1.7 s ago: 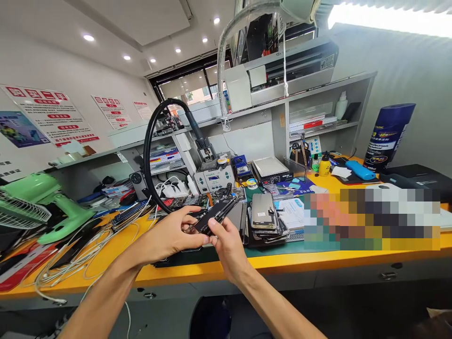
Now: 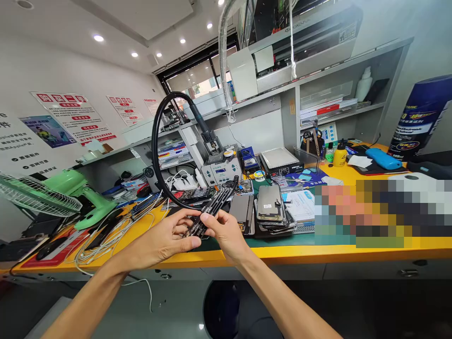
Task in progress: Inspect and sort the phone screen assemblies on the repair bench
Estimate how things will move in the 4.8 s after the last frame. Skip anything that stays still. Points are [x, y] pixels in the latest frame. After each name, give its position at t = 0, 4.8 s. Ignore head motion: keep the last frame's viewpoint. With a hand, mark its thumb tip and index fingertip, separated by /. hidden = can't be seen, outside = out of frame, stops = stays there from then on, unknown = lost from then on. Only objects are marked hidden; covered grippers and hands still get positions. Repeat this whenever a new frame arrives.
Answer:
stack of black phone screens: [210, 211] [142, 227]
left hand: [201, 240]/[204, 217] [152, 223]/[146, 213]

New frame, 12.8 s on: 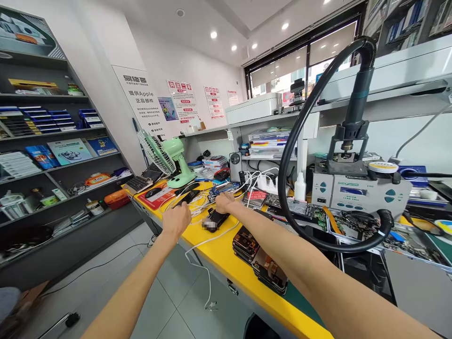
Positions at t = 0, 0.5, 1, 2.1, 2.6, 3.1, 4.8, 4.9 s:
left hand: [187, 209]/[185, 210] [221, 224]/[216, 211] [218, 229]/[214, 214] [219, 225]/[215, 210] stops

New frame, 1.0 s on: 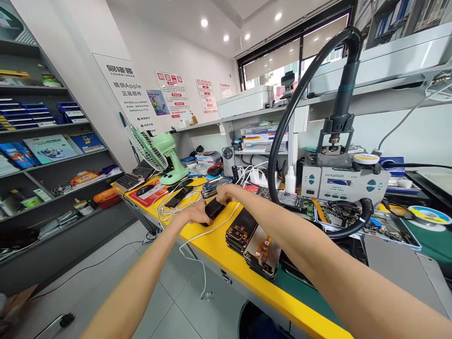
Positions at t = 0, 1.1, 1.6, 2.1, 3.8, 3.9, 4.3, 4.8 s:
left hand: [211, 223]/[207, 208] [212, 220]/[209, 205] [211, 216]/[205, 200] [212, 219]/[208, 204] [212, 219]/[206, 202] stops

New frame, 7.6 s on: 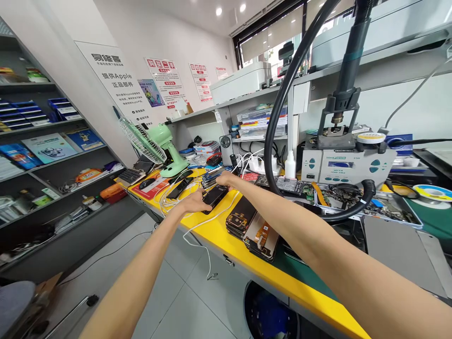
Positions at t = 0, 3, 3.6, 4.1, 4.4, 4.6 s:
white charging cable: [184, 235] [184, 235] [184, 235] [196, 226] [192, 241] [185, 233]
left hand: [212, 208]/[208, 193] [256, 262]/[243, 216] [235, 217]/[233, 205] [229, 207]/[228, 207] [219, 215]/[220, 214] [213, 202]/[210, 204]

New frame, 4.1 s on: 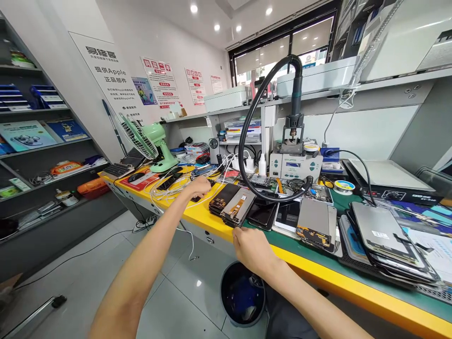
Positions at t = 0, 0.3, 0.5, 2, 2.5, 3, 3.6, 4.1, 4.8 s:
white charging cable: [184, 209] [180, 220] [175, 212] [178, 184] [187, 173] stops
left hand: [212, 193]/[211, 194] [204, 200]/[204, 199] [199, 189]/[197, 190] [185, 154]/[182, 147] [197, 188]/[195, 183] [206, 193]/[201, 184] [212, 194]/[201, 185] [216, 188]/[209, 186] [218, 189]/[209, 186]

